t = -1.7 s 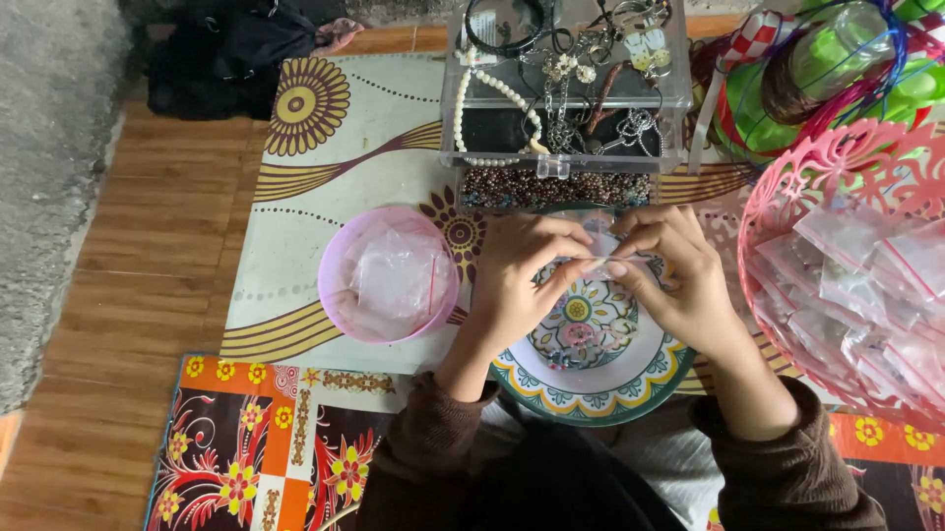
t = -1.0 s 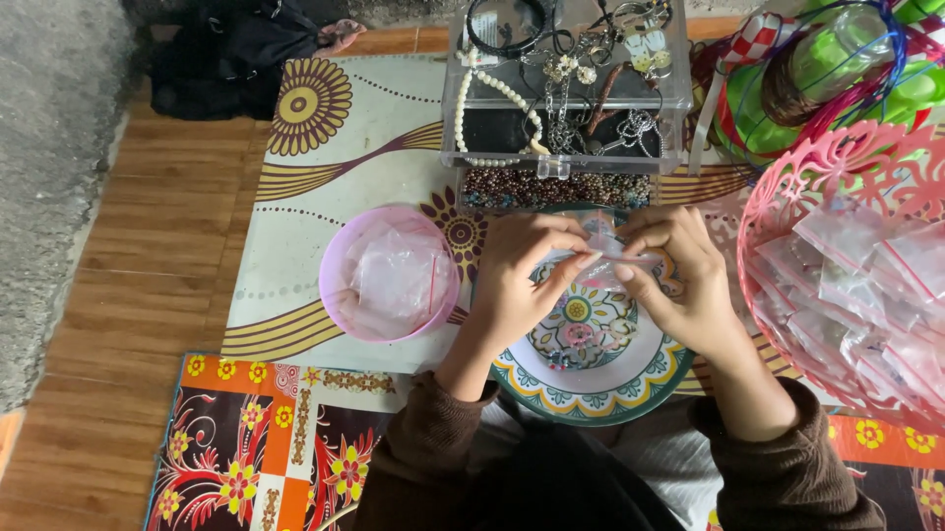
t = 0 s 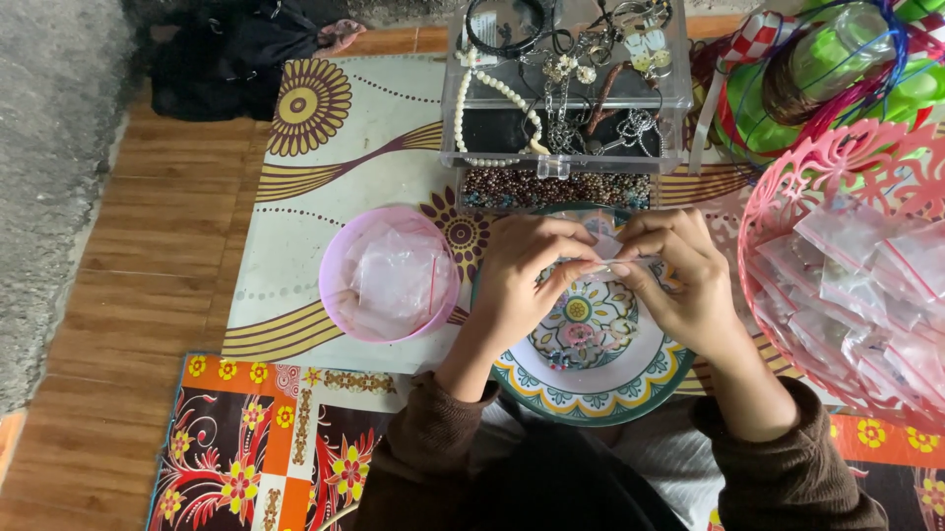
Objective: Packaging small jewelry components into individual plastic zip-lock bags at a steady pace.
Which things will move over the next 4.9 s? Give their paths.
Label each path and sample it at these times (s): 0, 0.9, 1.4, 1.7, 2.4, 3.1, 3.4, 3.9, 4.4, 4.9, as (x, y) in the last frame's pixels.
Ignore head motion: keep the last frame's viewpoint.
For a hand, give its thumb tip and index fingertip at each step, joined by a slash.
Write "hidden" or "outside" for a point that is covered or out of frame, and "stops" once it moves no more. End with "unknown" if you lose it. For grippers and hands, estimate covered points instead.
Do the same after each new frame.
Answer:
clear zip-lock bag with red seal: (604, 260) (603, 260) (604, 257) (605, 254) (606, 262) (635, 307) (735, 361) (926, 279) (869, 217) (861, 234)
left hand: (596, 263)/(594, 257) (591, 256)/(589, 253) (589, 262)/(590, 257) (590, 260)/(593, 259) (590, 263)/(593, 265) (615, 315)/(612, 307) (725, 387)/(730, 378) outside (882, 300)/(893, 250) (920, 329)/outside
right hand: (614, 260)/(619, 256) (616, 257)/(623, 255) (615, 256)/(622, 254) (613, 262)/(623, 259) (625, 257)/(633, 254) (645, 323)/(657, 298) (778, 364)/(790, 351) outside (927, 299)/(926, 258) (939, 290)/outside

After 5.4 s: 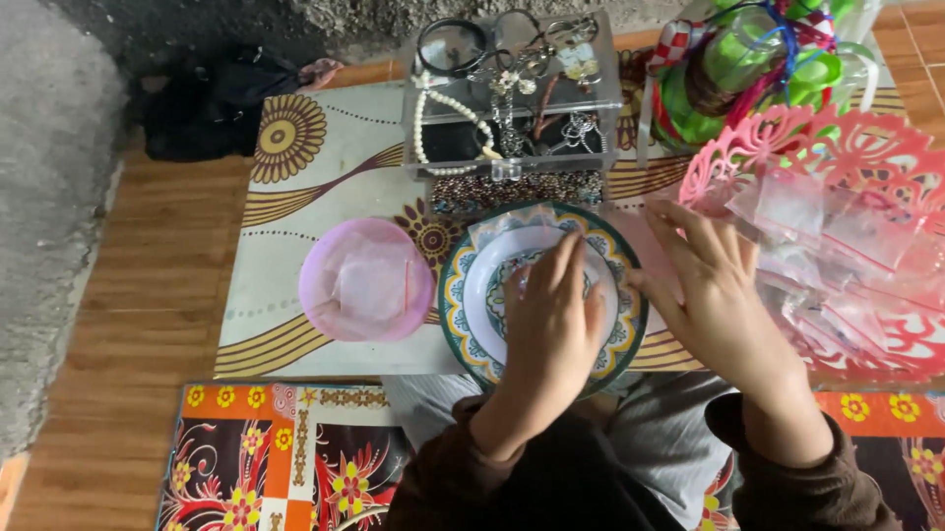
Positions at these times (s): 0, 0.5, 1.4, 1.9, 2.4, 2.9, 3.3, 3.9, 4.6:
clear zip-lock bag with red seal: (511, 229) (520, 212) (524, 216) (525, 212) (530, 221) (520, 219) (477, 214) stops
left hand: (599, 290)/(582, 235) (511, 213)/(506, 209) (513, 211)/(490, 242) (518, 215)/(503, 222) (562, 258)/(537, 175) (548, 243)/(513, 164) (516, 222)/(462, 160) (516, 222)/(448, 152) (519, 225)/(457, 157)
right hand: (632, 279)/(647, 213) (532, 241)/(542, 197) (545, 221)/(552, 207) (551, 209)/(557, 202) (551, 214)/(557, 211) (562, 191)/(546, 205) (514, 278)/(516, 260) (511, 293)/(506, 277) (504, 291)/(507, 280)

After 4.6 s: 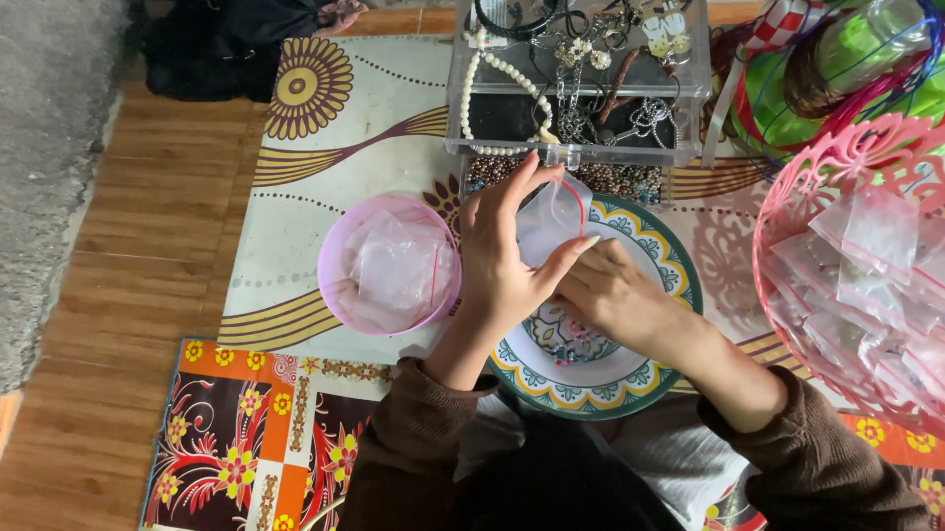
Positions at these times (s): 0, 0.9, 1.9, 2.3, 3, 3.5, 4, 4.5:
clear zip-lock bag with red seal: (551, 218) (580, 220) (584, 228) (578, 217) (608, 189) (645, 240) (589, 259) (582, 220)
small beaded jewelry piece: hidden (612, 220) (604, 225) (613, 230) (626, 238) hidden hidden hidden
left hand: (596, 240)/(532, 155) (600, 239)/(568, 156) (603, 255)/(588, 172) (577, 241)/(552, 150) (499, 200)/(524, 138) (559, 287)/(593, 181) (579, 240)/(586, 212) (577, 225)/(574, 213)
right hand: (556, 300)/(562, 289) (619, 232)/(619, 223) (618, 225)/(625, 205) (635, 211)/(640, 193) (637, 236)/(625, 250) (625, 248)/(625, 247) (618, 243)/(607, 243) (588, 263)/(602, 248)

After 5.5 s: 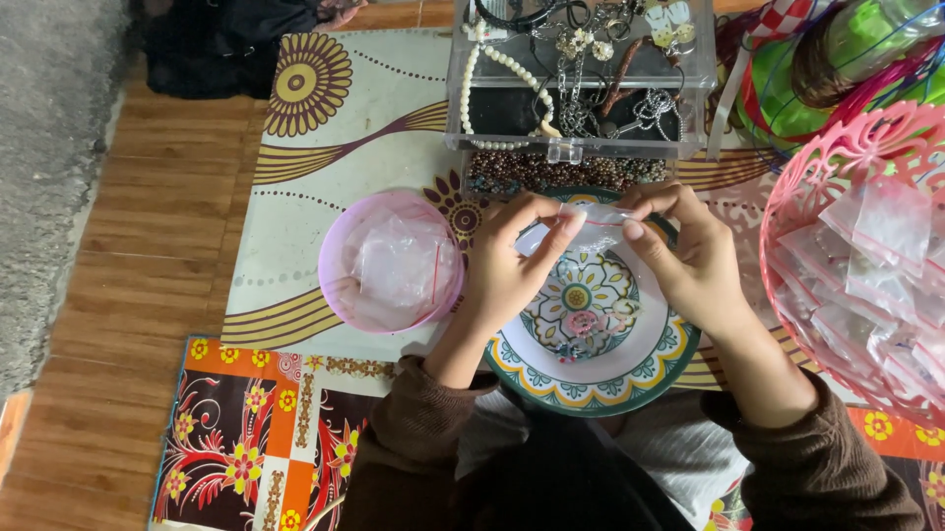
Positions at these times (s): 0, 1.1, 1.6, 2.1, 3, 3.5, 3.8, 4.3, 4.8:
clear zip-lock bag with red seal: (595, 227) (602, 230) (596, 231) (597, 230) (602, 235) (601, 238) (604, 237) (633, 212) (596, 233)
left hand: (575, 224)/(577, 220) (577, 220)/(571, 215) (583, 225)/(580, 220) (585, 228)/(581, 225) (592, 234)/(588, 228) (592, 234)/(591, 227) (592, 238)/(589, 224) (600, 241)/(590, 184) (588, 244)/(559, 164)
right hand: (619, 224)/(626, 221) (630, 218)/(638, 218) (611, 230)/(623, 222) (616, 228)/(626, 223) (609, 229)/(618, 225) (606, 234)/(610, 228) (609, 234)/(616, 227) (658, 200)/(666, 188) (580, 260)/(597, 201)

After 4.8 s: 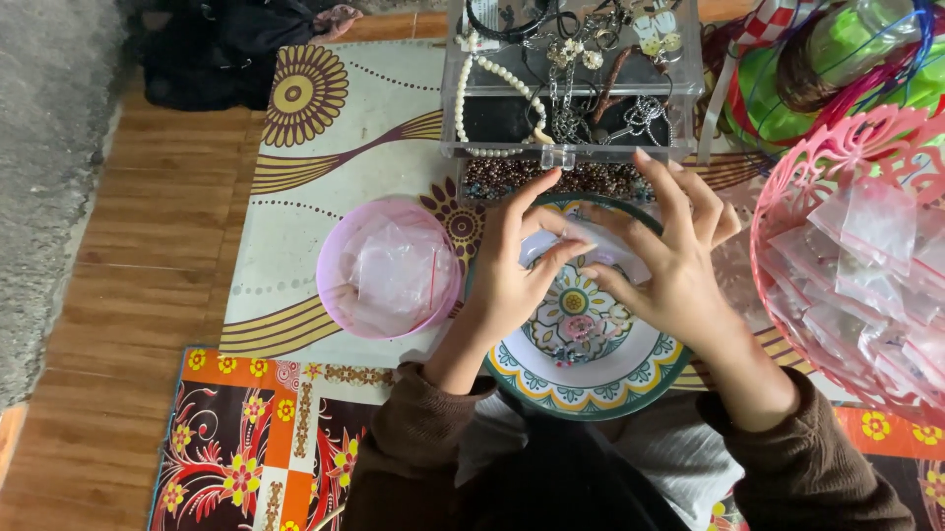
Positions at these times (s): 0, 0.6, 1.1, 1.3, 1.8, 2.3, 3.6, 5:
clear zip-lock bag with red seal: (594, 239) (598, 230) (792, 298) (900, 306) (865, 316) stops
clear zip-lock bag with red seal: hidden hidden hidden hidden hidden hidden (404, 241) (590, 227)
small beaded jewelry piece: hidden hidden (783, 268) (800, 278) (842, 302) (881, 324) stops
left hand: (586, 250)/(556, 173) (591, 256)/(576, 228) (816, 313)/(753, 314) (864, 341)/(874, 269) (816, 344)/(846, 295) (415, 310)/(419, 304) (329, 279)/(307, 243) (603, 236)/(598, 174)
right hand: (578, 266)/(593, 208) (610, 240)/(623, 248) (807, 293)/(867, 269) (936, 341)/outside (938, 359)/(911, 337) (529, 300)/(534, 250) (426, 232)/(424, 220) (590, 200)/(605, 170)

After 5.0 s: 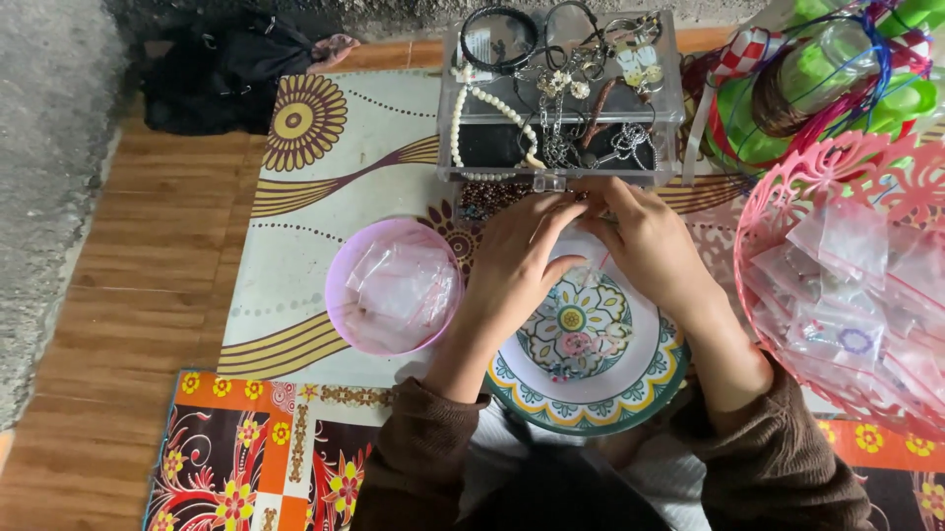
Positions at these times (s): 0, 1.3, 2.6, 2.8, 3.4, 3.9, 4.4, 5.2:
clear zip-lock bag with red seal: (579, 251) (553, 218) (567, 290) (568, 284) (553, 276) (559, 286) (566, 257) (527, 230)
left hand: (591, 259)/(586, 201) (539, 229)/(537, 221) (549, 235)/(551, 239) (549, 234)/(564, 233) (548, 242)/(570, 200) (561, 255)/(585, 207) (564, 257)/(567, 197) (527, 250)/(515, 176)
right hand: (578, 225)/(591, 196) (582, 219)/(583, 194) (586, 239)/(581, 248) (589, 239)/(582, 242) (584, 240)/(580, 241) (585, 243)/(581, 244) (598, 218)/(603, 209) (548, 325)/(548, 285)

